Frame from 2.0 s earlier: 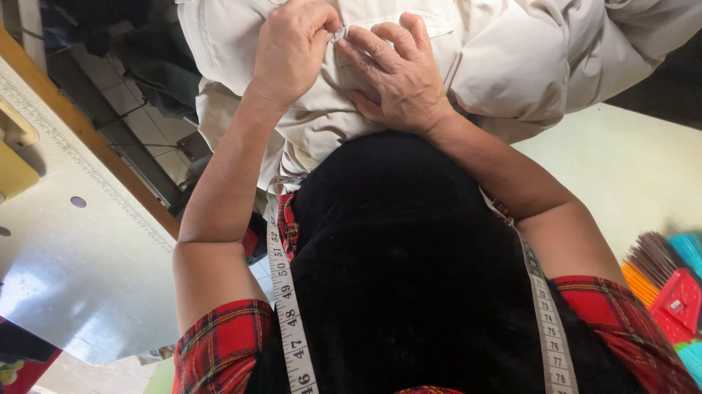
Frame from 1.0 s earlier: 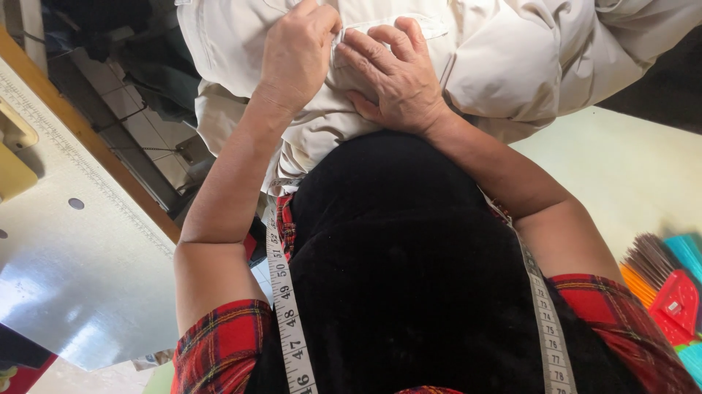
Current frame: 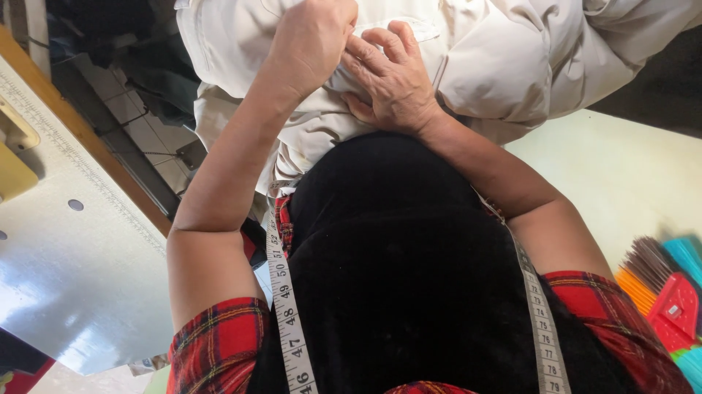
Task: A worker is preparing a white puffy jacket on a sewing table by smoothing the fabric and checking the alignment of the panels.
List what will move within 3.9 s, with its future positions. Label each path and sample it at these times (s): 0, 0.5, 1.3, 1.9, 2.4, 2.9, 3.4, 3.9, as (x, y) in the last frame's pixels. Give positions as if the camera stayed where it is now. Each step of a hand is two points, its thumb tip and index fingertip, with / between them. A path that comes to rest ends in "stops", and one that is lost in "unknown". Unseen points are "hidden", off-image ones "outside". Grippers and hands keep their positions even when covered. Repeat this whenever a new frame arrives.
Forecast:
sewing needle with thread: hidden hidden hidden hidden (323, 11) (323, 35) (327, 29) (327, 31)
left hand: (342, 33)/(336, 38) outside/(358, 10) (409, 20)/(415, 39) unknown
right hand: (341, 92)/(340, 51) (342, 96)/(344, 55) (341, 95)/(338, 45) (344, 94)/(330, 42) (343, 97)/(333, 28) (341, 101)/(351, 29) (341, 100)/(340, 40) (341, 99)/(339, 40)

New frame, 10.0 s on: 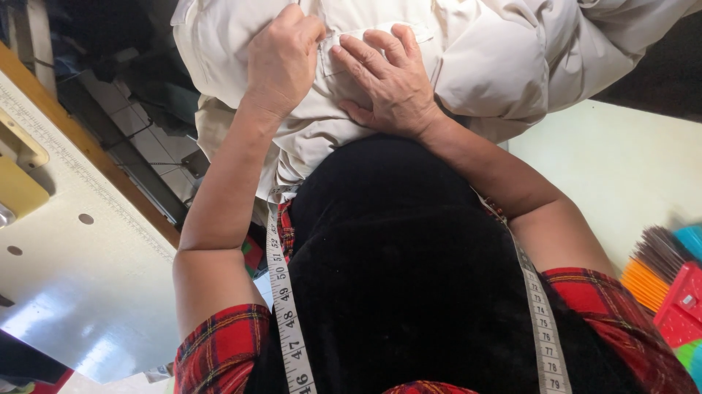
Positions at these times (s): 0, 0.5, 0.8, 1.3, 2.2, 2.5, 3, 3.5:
sewing needle with thread: (325, 37) (320, 38) (319, 40) (320, 36) (322, 40) (325, 40) (318, 24) hidden
left hand: (307, 36)/(317, 42) (299, 40)/(309, 45) (294, 40)/(307, 44) (289, 38)/(303, 41) (303, 39)/(312, 44) (310, 39)/(316, 45) (308, 35)/(313, 28) (336, 32)/(328, 45)

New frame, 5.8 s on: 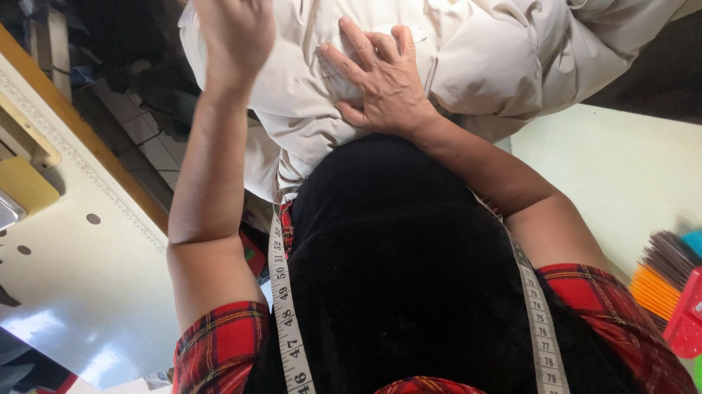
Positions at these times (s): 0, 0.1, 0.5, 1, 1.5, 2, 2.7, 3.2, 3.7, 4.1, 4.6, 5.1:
sewing needle with thread: hidden hidden (304, 28) (303, 25) (305, 18) (295, 12) (326, 37) stops
right hand: (337, 106)/(323, 49) (335, 104)/(328, 44) (334, 108)/(336, 39) (336, 88)/(346, 34) (336, 32)/(342, 27) (354, 31)/(359, 24) (336, 88)/(330, 48) stops

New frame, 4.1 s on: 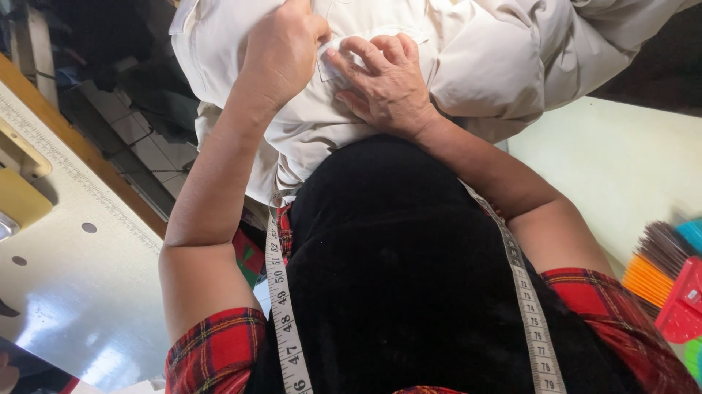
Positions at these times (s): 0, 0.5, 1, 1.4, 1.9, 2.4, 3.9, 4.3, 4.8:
left hand: (317, 37)/(322, 44) (310, 39)/(321, 42) (306, 42)/(322, 42) (304, 43)/(323, 44) (307, 45)/(325, 45) (314, 45)/(327, 45) (310, 45)/(330, 43) stops

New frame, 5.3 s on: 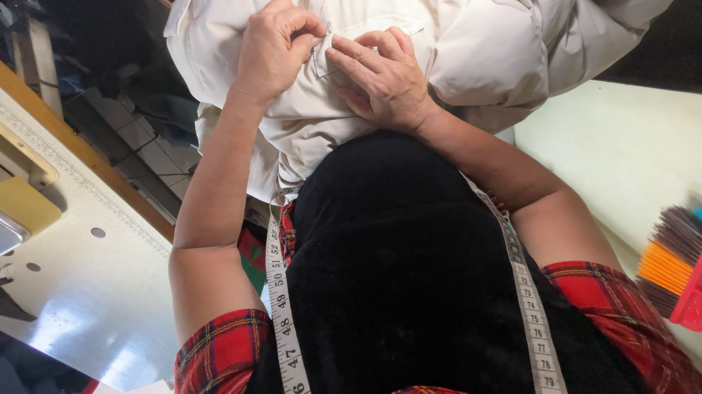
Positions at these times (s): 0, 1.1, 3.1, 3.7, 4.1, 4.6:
sewing needle with thread: (326, 37) hidden hidden (317, 20) (318, 26) (323, 33)
left hand: (307, 38)/(322, 36) (318, 37)/(323, 36) (302, 18)/(316, 18) (310, 20)/(315, 19) (308, 28)/(316, 28) (304, 34)/(314, 37)
right hand: (340, 87)/(331, 50) (342, 91)/(335, 56) (341, 91)/(333, 44) (346, 48)/(335, 25) (344, 77)/(345, 27) (344, 65)/(332, 42)

